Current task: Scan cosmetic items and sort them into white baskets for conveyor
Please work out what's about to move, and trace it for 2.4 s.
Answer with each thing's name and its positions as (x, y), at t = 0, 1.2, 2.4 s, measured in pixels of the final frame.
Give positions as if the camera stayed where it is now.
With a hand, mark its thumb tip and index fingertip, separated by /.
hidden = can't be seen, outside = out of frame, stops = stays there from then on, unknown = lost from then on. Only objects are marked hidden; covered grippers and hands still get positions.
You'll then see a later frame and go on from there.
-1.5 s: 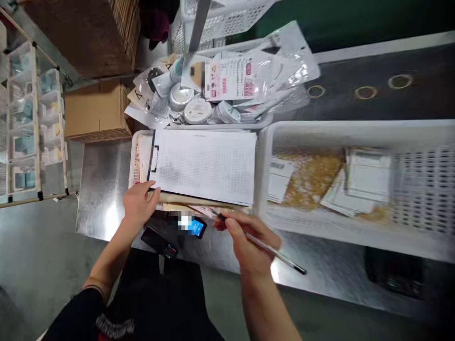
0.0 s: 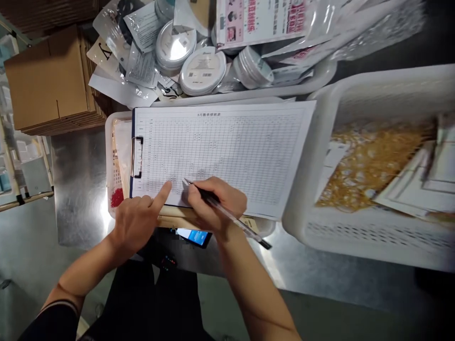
clear pen with black grip: (227, 214) (279, 269) hidden
left hand: (145, 203)/(163, 185) (154, 219)/(158, 186) outside
right hand: (190, 185)/(186, 189) (224, 232)/(204, 228) unknown

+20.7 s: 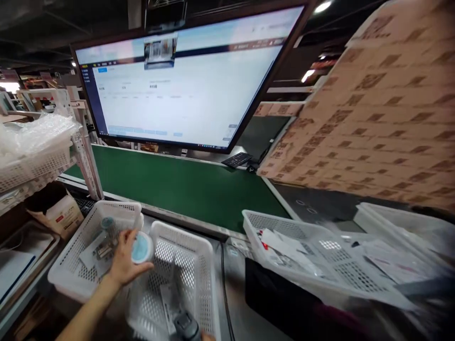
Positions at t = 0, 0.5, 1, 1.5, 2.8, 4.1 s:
gray handheld barcode scanner: hidden (182, 331) (185, 337) (178, 297) (157, 308) (172, 280)
round jar with blue label: (141, 248) (165, 288) (162, 285) (169, 270) (164, 278) (164, 278)
round jar with blue label: (108, 224) (108, 224) (108, 224) (108, 224) (151, 268) (155, 307)
left hand: (145, 261)/(135, 230) (166, 302)/(165, 267) (162, 297)/(163, 265) (166, 282)/(165, 252) (148, 280)/(149, 254) (161, 259)/(164, 233)

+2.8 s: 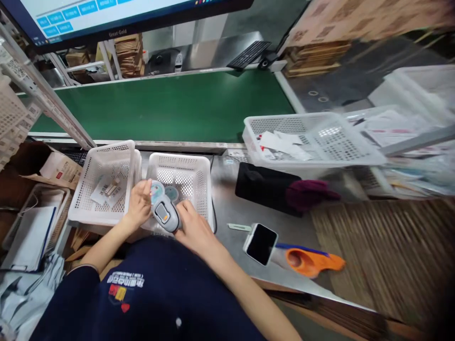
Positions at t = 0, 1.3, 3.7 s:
gray handheld barcode scanner: (166, 215) (176, 194) (204, 212)
round jar with blue label: (156, 191) (166, 214) (166, 214)
round jar with blue label: hidden (165, 173) (180, 178)
clear cosmetic packet with label: (112, 189) (112, 189) (113, 174)
left hand: (155, 200)/(151, 181) (165, 182)/(163, 160) (111, 171)/(109, 172)
right hand: (177, 225)/(172, 215) (185, 207)/(183, 200) (195, 218)/(200, 206)

